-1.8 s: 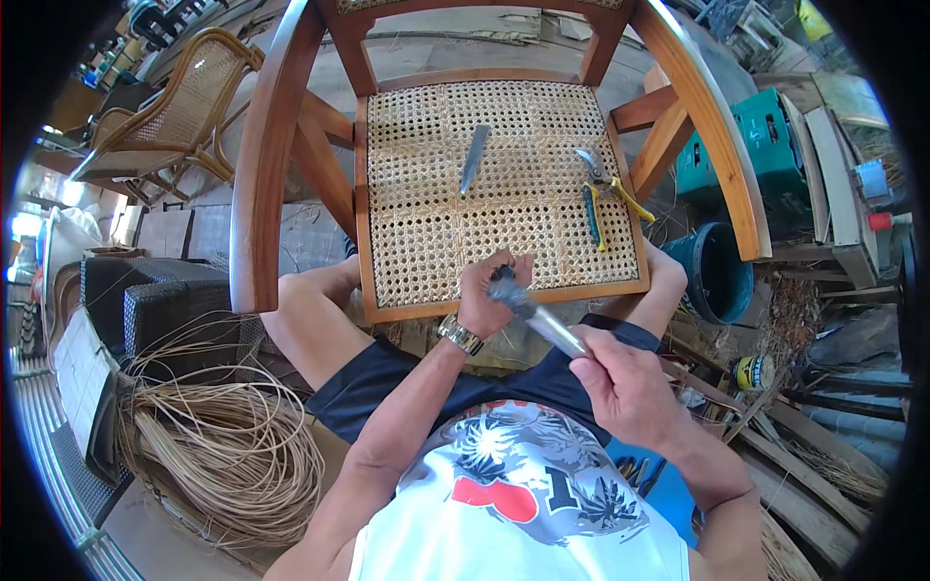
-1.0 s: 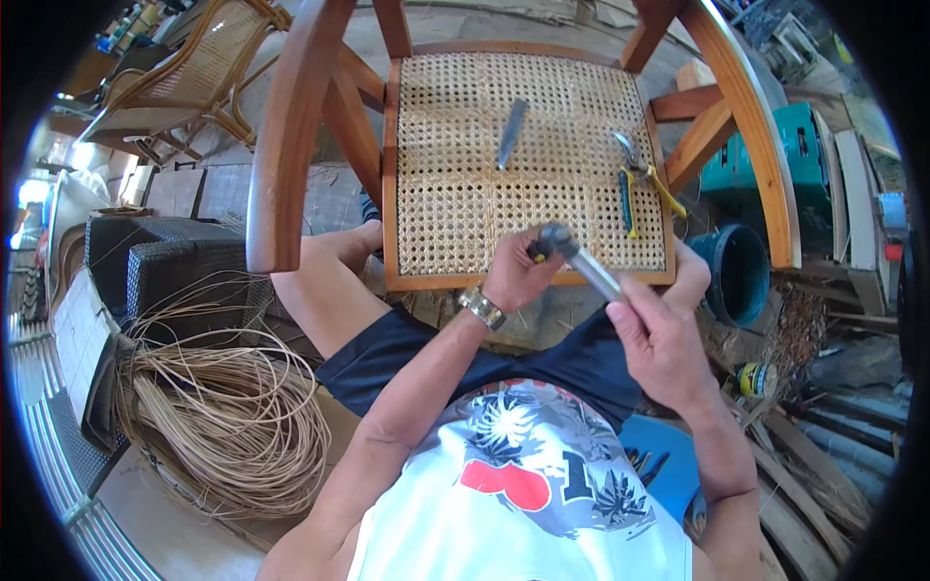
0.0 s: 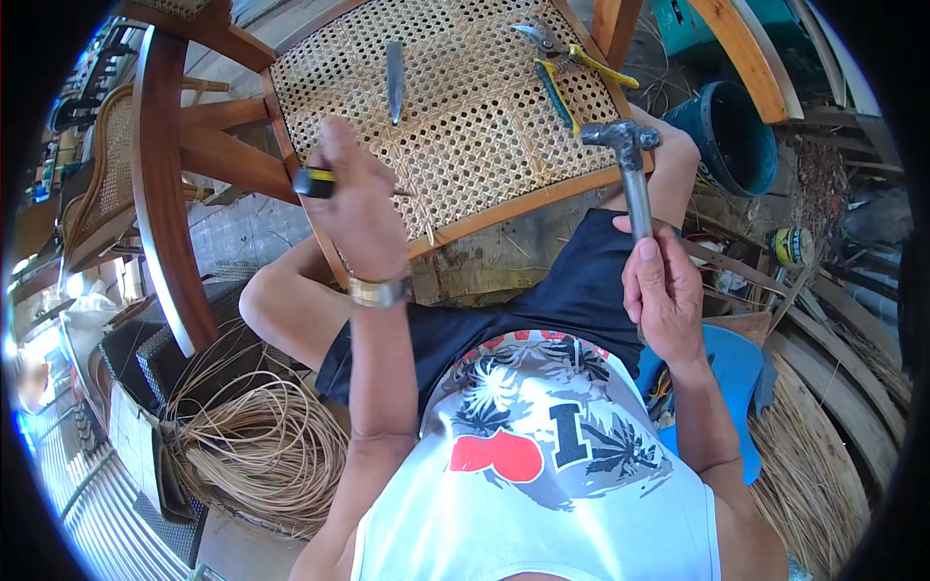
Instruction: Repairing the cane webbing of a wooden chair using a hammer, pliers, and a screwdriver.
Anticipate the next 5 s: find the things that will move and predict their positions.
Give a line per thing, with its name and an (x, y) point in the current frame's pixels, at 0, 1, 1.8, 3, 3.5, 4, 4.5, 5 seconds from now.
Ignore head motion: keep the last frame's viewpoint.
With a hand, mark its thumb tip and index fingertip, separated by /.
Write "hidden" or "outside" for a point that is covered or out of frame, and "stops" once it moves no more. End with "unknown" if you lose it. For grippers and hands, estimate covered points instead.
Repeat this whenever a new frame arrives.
metal claw hammer: (636, 192) (600, 187) (560, 192) (640, 176) (621, 202) (644, 189) (629, 195) (529, 208)
black and yellow screwdriver: (337, 186) (380, 190) (484, 187) (479, 183) (471, 174) (376, 197) (404, 189) (482, 189)
left hand: (331, 132)/(364, 178) (371, 144)/(388, 183) (514, 168)/(492, 197) (528, 202)/(500, 221) (516, 170)/(484, 203) (369, 151)/(395, 186) (424, 150)/(439, 187) (513, 178)/(504, 196)
right hand: (644, 241)/(618, 227) (612, 228)/(591, 224) (596, 237)/(597, 226) (653, 231)/(634, 219) (634, 252)/(614, 241) (653, 233)/(625, 229) (638, 234)/(615, 234) (569, 241)/(563, 200)

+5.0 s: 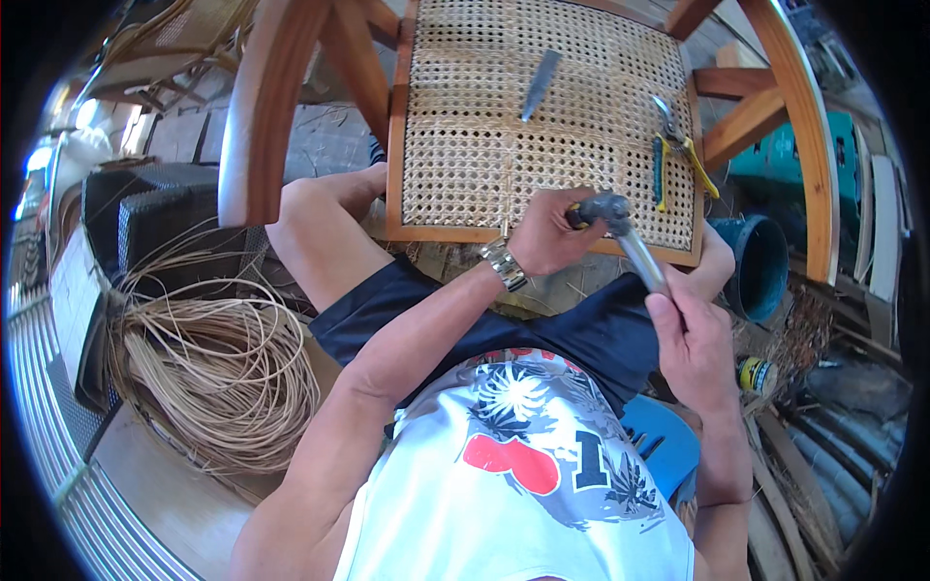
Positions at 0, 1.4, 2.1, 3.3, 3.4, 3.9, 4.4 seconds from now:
metal claw hammer: (638, 257) (687, 282) (661, 267) (657, 289) (668, 269) (650, 257) (693, 275)
black and yellow screwdriver: (578, 216) (515, 168) (563, 205) (610, 255) (625, 266) (615, 231) (537, 201)
left hand: (609, 222)/(593, 232) (543, 138)/(534, 186) (601, 193)/(579, 221) (660, 256)/(618, 258) (660, 311)/(625, 284) (644, 209)/(633, 213) (554, 190)/(556, 191)
right hand: (663, 298)/(663, 264) (681, 317)/(660, 301) (666, 302)/(649, 292) (649, 326)/(646, 307) (652, 308)/(649, 283) (633, 306)/(669, 266) (680, 314)/(673, 309)

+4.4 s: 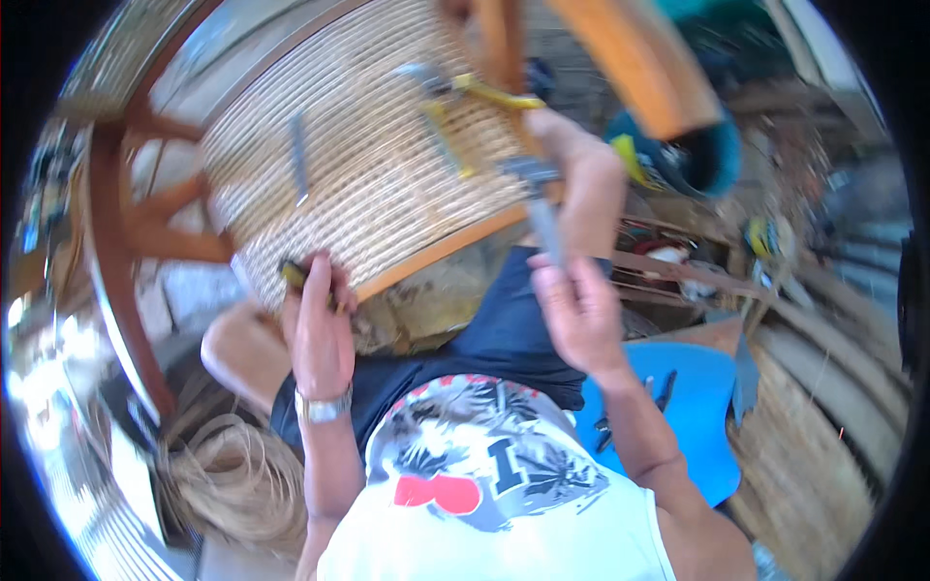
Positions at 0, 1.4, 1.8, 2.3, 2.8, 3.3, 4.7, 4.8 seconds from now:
metal claw hammer: (543, 221) (504, 245) (503, 248) (561, 294) (402, 349) (439, 271) (530, 269) (517, 272)
black and yellow screwdriver: (308, 283) (317, 260) (334, 255) (389, 249) (391, 246) (395, 245) (278, 244) (290, 246)
left hand: (315, 265)/(326, 257) (338, 254)/(323, 245) (354, 250)/(339, 242) (401, 264)/(396, 245) (404, 262)/(393, 231) (409, 267)/(399, 235) (275, 195)/(293, 237) (291, 203)/(309, 250)
right hand: (545, 276)/(542, 271) (505, 293)/(506, 304) (506, 294)/(508, 304) (525, 361)/(513, 324) (411, 418)/(423, 347) (449, 329)/(458, 300) (533, 318)/(517, 316) (521, 320)/(509, 323)

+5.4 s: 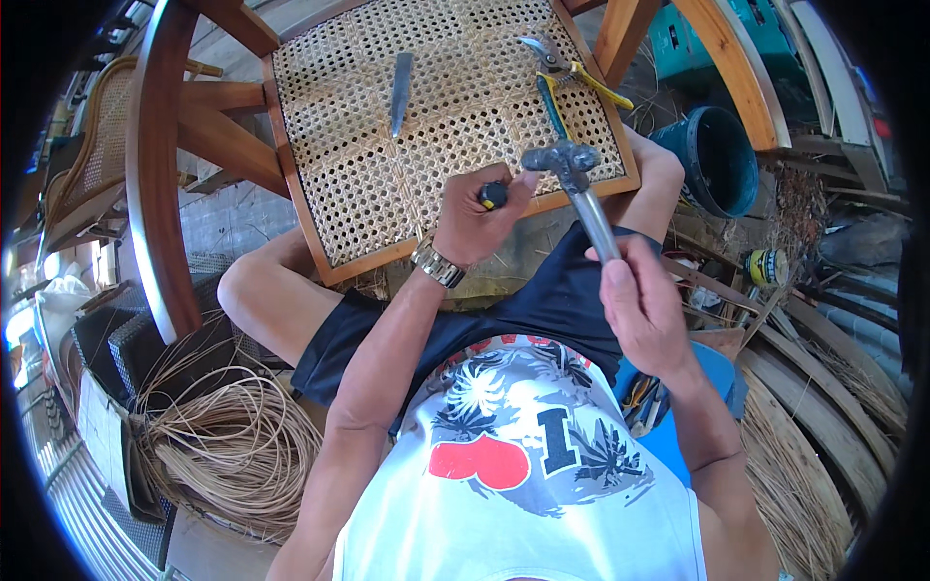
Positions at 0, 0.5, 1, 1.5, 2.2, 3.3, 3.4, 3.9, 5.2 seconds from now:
metal claw hammer: (589, 212) (580, 235) (637, 233) (625, 235) (612, 236) (601, 214) (572, 229) (597, 283) (598, 272)
black and yellow screwdriver: (491, 196) (491, 198) (465, 198) (438, 169) (442, 164) (517, 189) (511, 192) (507, 187) (436, 156)
left hand: (529, 181)/(502, 209) (524, 194)/(519, 203) (494, 158)/(490, 198) (459, 124)/(463, 174) (466, 128)/(465, 171) (542, 186)/(544, 181) (547, 191)/(534, 198) (560, 194)/(535, 206) (436, 108)/(445, 141)
right hand: (611, 264)/(597, 264) (595, 277)/(599, 264) (639, 269)/(619, 272) (629, 269)/(608, 274) (621, 274)/(602, 280) (613, 267)/(618, 253) (598, 270)/(602, 261) (602, 303)/(612, 316) (601, 295)/(607, 310)

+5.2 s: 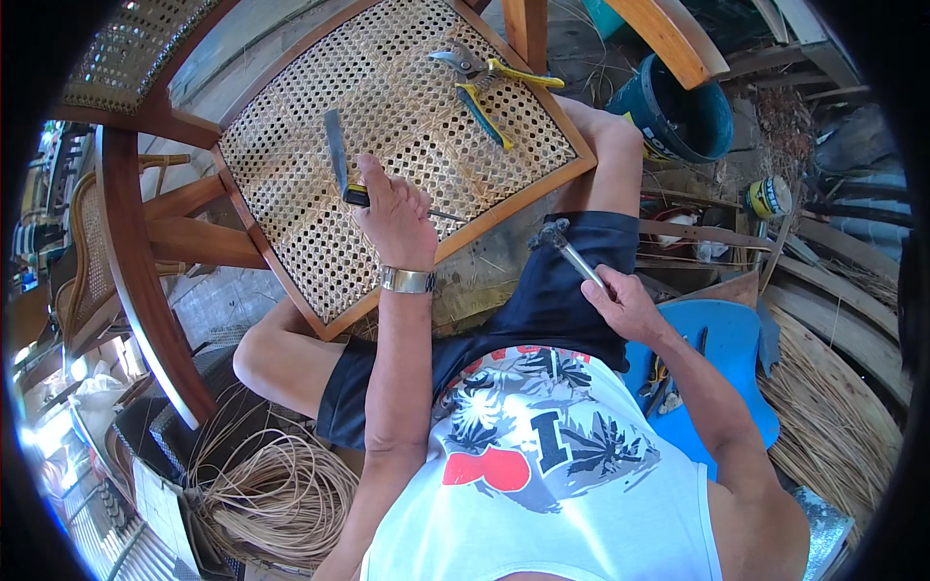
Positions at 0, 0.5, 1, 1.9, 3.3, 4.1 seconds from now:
metal claw hammer: (578, 263) (582, 244) (560, 205) (574, 266) (573, 256) (540, 208)
black and yellow screwdriver: (381, 202) (447, 195) (473, 205) (467, 204) (406, 190) (464, 202)
left hand: (365, 157)/(385, 184) (466, 159)/(467, 193) (505, 184)/(483, 207) (517, 219)/(484, 234) (416, 142)/(424, 175) (499, 170)/(488, 200)
right hand: (586, 286)/(598, 298) (593, 272)/(593, 288) (597, 242)/(615, 241) (595, 283)/(603, 297) (593, 269)/(596, 292) (598, 229)/(598, 214)

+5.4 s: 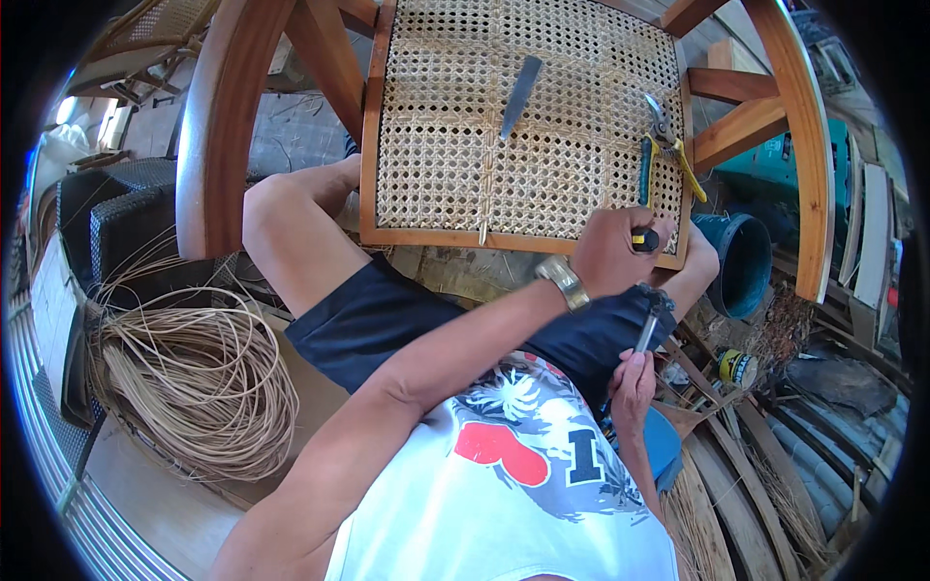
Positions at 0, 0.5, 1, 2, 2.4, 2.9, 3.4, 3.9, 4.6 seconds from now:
metal claw hammer: (645, 334) (641, 322) (644, 202) (614, 178) stops
black and yellow screwdriver: (642, 240) (714, 425) (462, 104) (446, 95) (446, 95) (446, 95) (571, 184) (550, 236) (543, 229)
left hand: (658, 206)/(631, 232) (704, 431)/(716, 411) (495, 117)/(478, 92) (476, 244)/(478, 214) (465, 237)/(478, 229) (476, 250)/(479, 219) (464, 229)/(478, 218) (469, 233)/(481, 208) (469, 228)/(476, 219)
right hand: (642, 353)/(626, 360) (634, 344)/(619, 346) (638, 239)/(642, 228) (660, 188)/(674, 181) (646, 198)/(648, 194) (440, 104)/(461, 70) (560, 179)/(563, 167) (551, 240)/(560, 231) (543, 235)/(554, 225)

